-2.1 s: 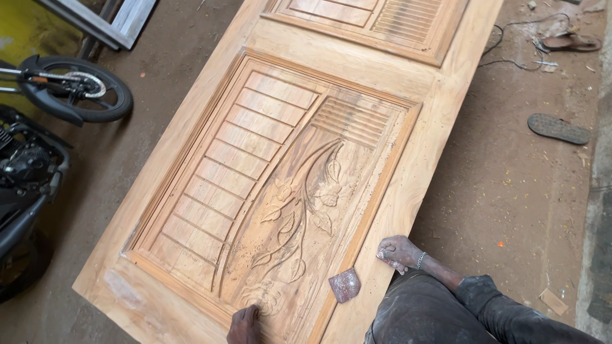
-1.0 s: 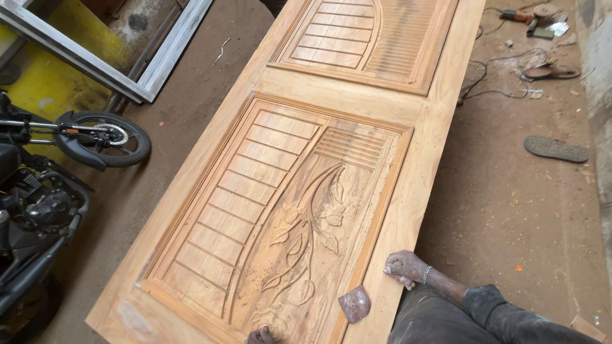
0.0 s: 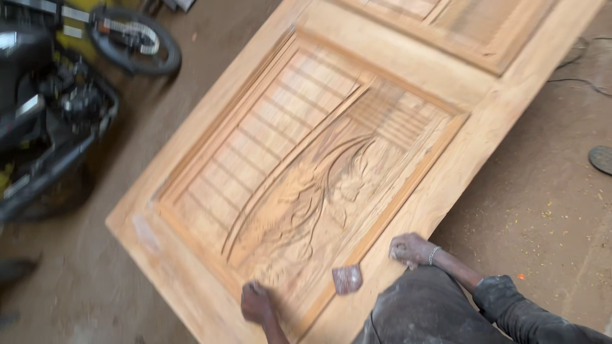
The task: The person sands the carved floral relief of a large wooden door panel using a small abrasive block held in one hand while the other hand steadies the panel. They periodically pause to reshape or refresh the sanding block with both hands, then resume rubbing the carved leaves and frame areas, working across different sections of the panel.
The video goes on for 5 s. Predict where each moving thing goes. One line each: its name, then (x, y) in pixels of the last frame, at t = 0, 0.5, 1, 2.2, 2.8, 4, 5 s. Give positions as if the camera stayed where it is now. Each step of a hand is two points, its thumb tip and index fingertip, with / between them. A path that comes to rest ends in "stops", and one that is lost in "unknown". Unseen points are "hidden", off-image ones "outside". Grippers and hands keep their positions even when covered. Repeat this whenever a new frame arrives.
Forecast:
small folded reddish-brown sandpaper with green backing: hidden hidden (356, 205) (331, 221) (330, 227) (336, 235) (331, 237)
left hand: (253, 277)/(251, 279) (278, 309)/(266, 304) (279, 307)/(269, 308) (283, 299)/(279, 302) (287, 298)/(280, 303) (245, 258)/(230, 264) (238, 264)/(224, 270)
right hand: (388, 252)/(388, 256) (414, 207)/(418, 204) (345, 208)/(349, 205) (324, 225)/(325, 219) (322, 229)/(323, 225) (330, 231)/(331, 229) (325, 234)/(325, 230)

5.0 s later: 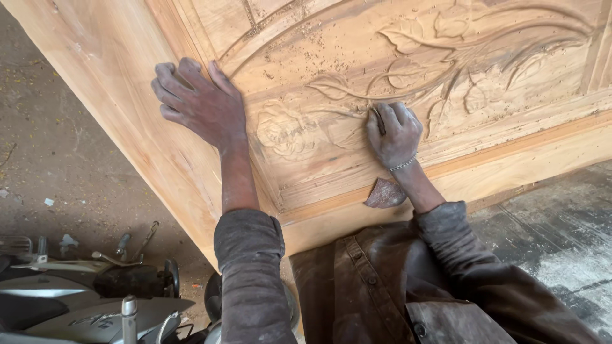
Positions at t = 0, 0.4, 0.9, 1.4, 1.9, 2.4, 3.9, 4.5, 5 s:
small folded reddish-brown sandpaper with green backing: (378, 119) (382, 119) (375, 117) (364, 110) (385, 107) (383, 106) (370, 103) (373, 100) (379, 101)
left hand: (212, 65)/(186, 63) (210, 62)/(184, 60) (212, 60)/(186, 56) (215, 58)/(188, 55) (220, 58)/(188, 51) (222, 56)/(186, 50) (227, 57)/(192, 52) (236, 53)/(203, 50) unknown
right hand: (371, 109)/(377, 105) (379, 113)/(382, 109) (370, 109)/(374, 105) (365, 108)/(366, 102) (387, 105)/(388, 105) (380, 101)/(383, 98) (370, 110)/(370, 99) (384, 100)/(373, 96) (390, 100)/(376, 97)

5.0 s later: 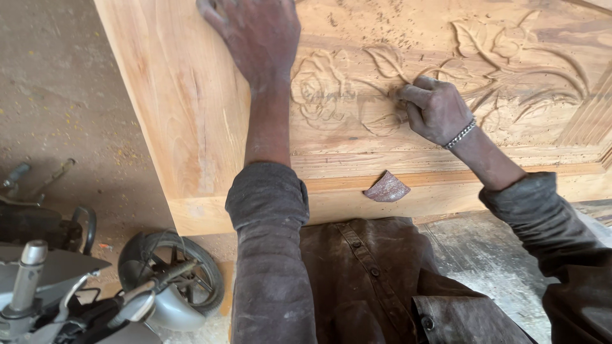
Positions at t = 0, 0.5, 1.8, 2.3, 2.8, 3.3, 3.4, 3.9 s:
small folded reddish-brown sandpaper with green backing: (399, 97) (411, 93) (399, 173) (395, 190) (391, 192) (381, 214) (385, 215) (404, 198)
right hand: (410, 99)/(398, 91) (422, 109)/(422, 74) (402, 182)/(411, 160) (401, 193)/(411, 182) (398, 202)/(391, 184) (385, 220)/(383, 206) (382, 221)/(385, 210) (402, 208)/(412, 190)

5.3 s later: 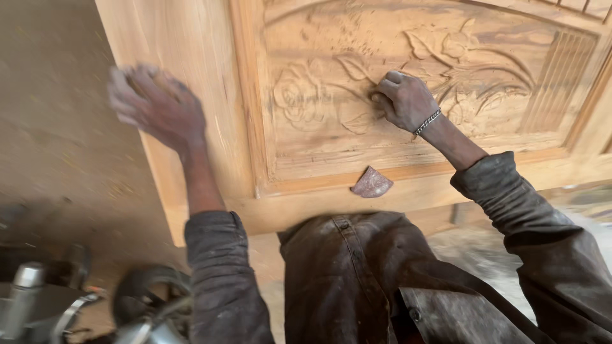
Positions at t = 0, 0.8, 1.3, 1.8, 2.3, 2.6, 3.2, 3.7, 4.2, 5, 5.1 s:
small folded reddish-brown sandpaper with green backing: (377, 98) (387, 90) (383, 84) (387, 92) (386, 94) (383, 89) (381, 93) (382, 90) (379, 89) stops
left hand: (164, 78)/(147, 67) (183, 66)/(141, 57) (187, 63)/(156, 56) (184, 64)/(151, 55) (180, 63)/(142, 54) (178, 63)/(140, 52) (176, 67)/(138, 62) (178, 68)/(139, 60) (178, 66)/(138, 59) (169, 70)/(154, 66) (164, 71)/(147, 63)
right hand: (377, 96)/(381, 93) (390, 87)/(397, 87) (381, 85)/(392, 83) (389, 84)/(397, 87) (388, 90)/(395, 96) (378, 87)/(389, 89) (382, 91)/(385, 90) (380, 90)/(391, 91) (384, 89)/(384, 89) (377, 84)/(384, 82) (378, 87)/(385, 84)

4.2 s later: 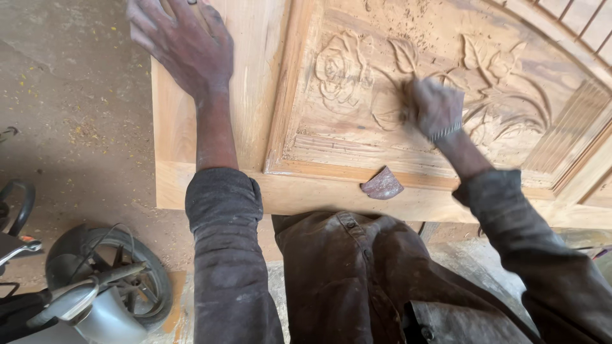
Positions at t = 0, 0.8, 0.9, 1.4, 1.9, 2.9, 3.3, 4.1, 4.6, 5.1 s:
small folded reddish-brown sandpaper with green backing: (407, 92) (408, 92) (404, 90) (415, 118) (408, 175) (370, 202) (376, 205) (382, 184) (381, 193) (383, 195)
left hand: (201, 5)/outside (190, 6)/outside (184, 5)/outside outside (406, 195)/(403, 161) (363, 210)/(356, 173) (385, 227)/(390, 192) (391, 208)/(394, 176) (379, 212)/(380, 169) (378, 214)/(380, 184)
right hand: (412, 93)/(412, 93) (405, 86)/(412, 86) (405, 89)/(412, 88) (419, 108)/(411, 110) (393, 183)/(404, 153) (379, 217)/(389, 213) (375, 206)/(377, 197) (381, 184)/(380, 167) (383, 213)/(391, 178) (385, 212)/(397, 179)

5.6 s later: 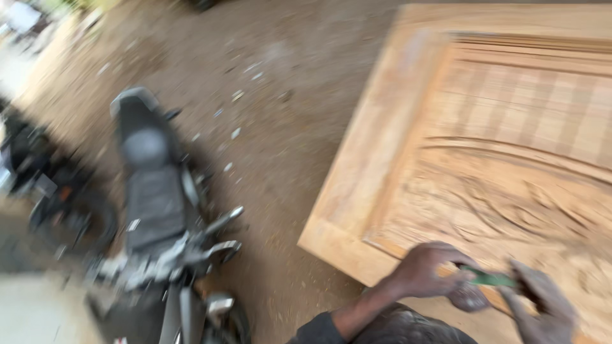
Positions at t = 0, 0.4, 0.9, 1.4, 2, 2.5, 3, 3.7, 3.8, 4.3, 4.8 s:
small folded reddish-brown sandpaper with green backing: (490, 278) (472, 275) (460, 255) (485, 271) (494, 273) (509, 260) (488, 264) (514, 260) (513, 254) (500, 234) (496, 228)
left hand: (473, 281)/(472, 269) (459, 272)/(459, 263) (443, 246)/(462, 247) (475, 276)/(481, 266) (484, 286)/(485, 281) (490, 275)/(474, 266) (480, 266)/(477, 258) (388, 194)/(378, 180) (372, 182)/(359, 169) (354, 169)/(344, 155) (358, 171)/(346, 158)
right hand: (500, 286)/(514, 257) (481, 278)/(484, 259) (482, 280)/(474, 257) (503, 277)/(503, 261) (488, 257)/(489, 241) (496, 250)/(498, 232) (494, 266)/(490, 252) (501, 254)/(505, 272) (508, 248)/(510, 255) (491, 231)/(502, 237) (493, 232)/(499, 235)

